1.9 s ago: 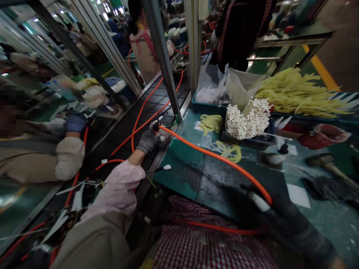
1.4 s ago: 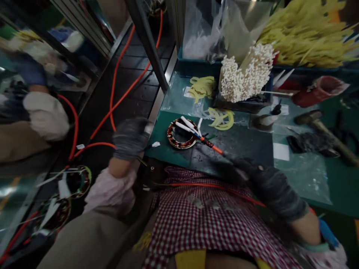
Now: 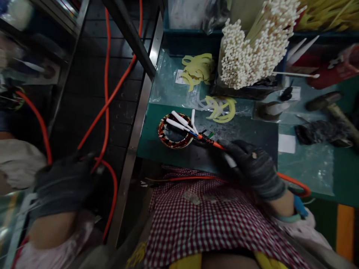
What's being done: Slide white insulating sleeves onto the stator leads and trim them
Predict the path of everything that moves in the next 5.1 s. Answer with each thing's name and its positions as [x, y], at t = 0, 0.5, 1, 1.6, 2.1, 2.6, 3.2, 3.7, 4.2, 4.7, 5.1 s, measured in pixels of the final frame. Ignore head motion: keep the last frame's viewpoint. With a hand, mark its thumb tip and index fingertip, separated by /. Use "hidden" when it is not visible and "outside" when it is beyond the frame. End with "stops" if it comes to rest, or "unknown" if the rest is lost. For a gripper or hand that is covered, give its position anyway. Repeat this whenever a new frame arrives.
copper-wound stator with orange cable: [176, 131] [181, 132] [181, 131] [183, 130] [172, 124] [173, 128] [176, 127] [177, 127] [177, 128] [179, 124] [177, 124]
orange cable with wire terminals: [114, 94] [93, 117] stops
curved yellow insulation piece: hidden hidden hidden hidden hidden hidden hidden [199, 80] [192, 78] [201, 122] [199, 123]
left hand: [111, 152]/[114, 142] [200, 121]/[200, 114] [199, 124]/[202, 114] [189, 124]/[202, 108] [203, 138]/[213, 134] [202, 148]/[205, 145] [190, 136]/[190, 133] [195, 105]/[199, 103] [188, 85]/[194, 81] [192, 128]/[203, 128] [193, 132]/[205, 130]
right hand: [227, 151]/[217, 141] [219, 124]/[215, 114] [206, 138]/[209, 135] [202, 144]/[205, 141] [206, 168]/[202, 153] [210, 157]/[211, 148] unknown

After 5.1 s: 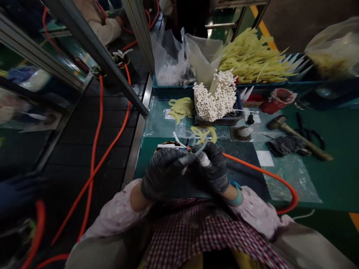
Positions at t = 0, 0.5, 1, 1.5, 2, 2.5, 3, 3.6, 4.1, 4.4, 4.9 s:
copper-wound stator with orange cable: [169, 155] [172, 158] [167, 159] [163, 166] [162, 171] [165, 171] [179, 172] [182, 168] [186, 166] [178, 159] [168, 155]
curved yellow insulation piece: [188, 152] [184, 156] [170, 156] [160, 156] [159, 161] [163, 161] [176, 164] [178, 158] [183, 157] [174, 149] hidden
left hand: [184, 160]/[193, 158] [183, 158]/[174, 155] [173, 156]/[172, 140] [168, 170]/[158, 156] [162, 183]/[155, 160] unknown
right hand: [196, 150]/[192, 152] [189, 165]/[185, 161] [168, 168]/[165, 158] [163, 185]/[155, 185] [161, 188]/[159, 186] [173, 183]/[166, 178] [176, 179]/[180, 159] [188, 173]/[188, 166] [190, 174]/[185, 164] [182, 169]/[178, 159] [195, 143]/[193, 134]

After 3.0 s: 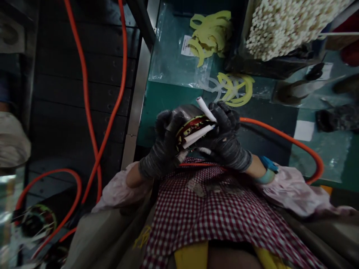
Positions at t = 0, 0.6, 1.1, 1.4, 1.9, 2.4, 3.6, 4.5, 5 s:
copper-wound stator with orange cable: [194, 131] [198, 127] [203, 126] [194, 116] [180, 110] [180, 113] [180, 111] [182, 112] [174, 112]
curved yellow insulation piece: [191, 121] [194, 115] [201, 114] [190, 102] hidden hidden hidden hidden hidden
thin white cable tie: [339, 34] [339, 34] [339, 34] [339, 34] [345, 39] [350, 45] [185, 111] [192, 122] hidden
left hand: [187, 145]/[180, 116] [201, 141]/[192, 108] [200, 141]/[199, 106] [191, 133]/[189, 96] [176, 126]/[187, 123] [188, 125]/[187, 124] [190, 127]/[191, 123] [192, 128]/[190, 124] [190, 129]/[188, 126]
right hand: [188, 139]/[195, 116] [201, 134]/[202, 127] [203, 136]/[200, 124] [195, 129]/[192, 117] [223, 96]/[224, 80] outside [184, 115]/[184, 115] [190, 132]/[187, 132] [176, 106]/[171, 107]

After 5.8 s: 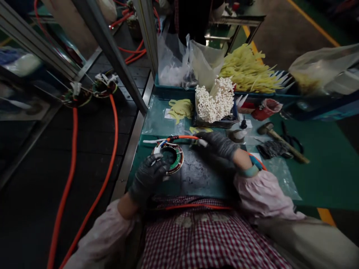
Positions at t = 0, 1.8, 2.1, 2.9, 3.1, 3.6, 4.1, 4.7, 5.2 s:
thin white cable tie: hidden [189, 179] [181, 172] [179, 173] [174, 158] [177, 169] [178, 165] [176, 164] [172, 164]
left hand: [169, 169]/[170, 167] [177, 173]/[172, 168] [175, 173]/[174, 166] [178, 172]/[175, 164] [178, 171]/[175, 166] [179, 172]/[176, 164] [177, 172]/[175, 167] [176, 169]/[177, 167] unknown
right hand: [193, 141]/[189, 137] [210, 204]/[197, 206] [180, 170]/[177, 166] [170, 161]/[170, 161] [174, 160]/[174, 157] [176, 164]/[174, 163] [181, 180]/[176, 183] [170, 151]/[168, 153] [239, 135]/[246, 134]

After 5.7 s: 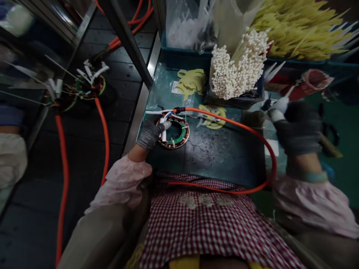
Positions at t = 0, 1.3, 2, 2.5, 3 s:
copper-wound stator with orange cable: [173, 131] [181, 150] [196, 135] [196, 134] [194, 137]
thin white cable tie: hidden hidden [209, 134] [217, 145] [208, 153]
thin white cable tie: [173, 143] [193, 171] [209, 156] [203, 157] [189, 164]
small white glue bottle: hidden [205, 157] [215, 141] [255, 131] [263, 115]
left hand: [172, 121]/[170, 116] [185, 150]/[190, 134] [216, 118]/[205, 119] [211, 120]/[206, 120] [196, 139]/[200, 117]

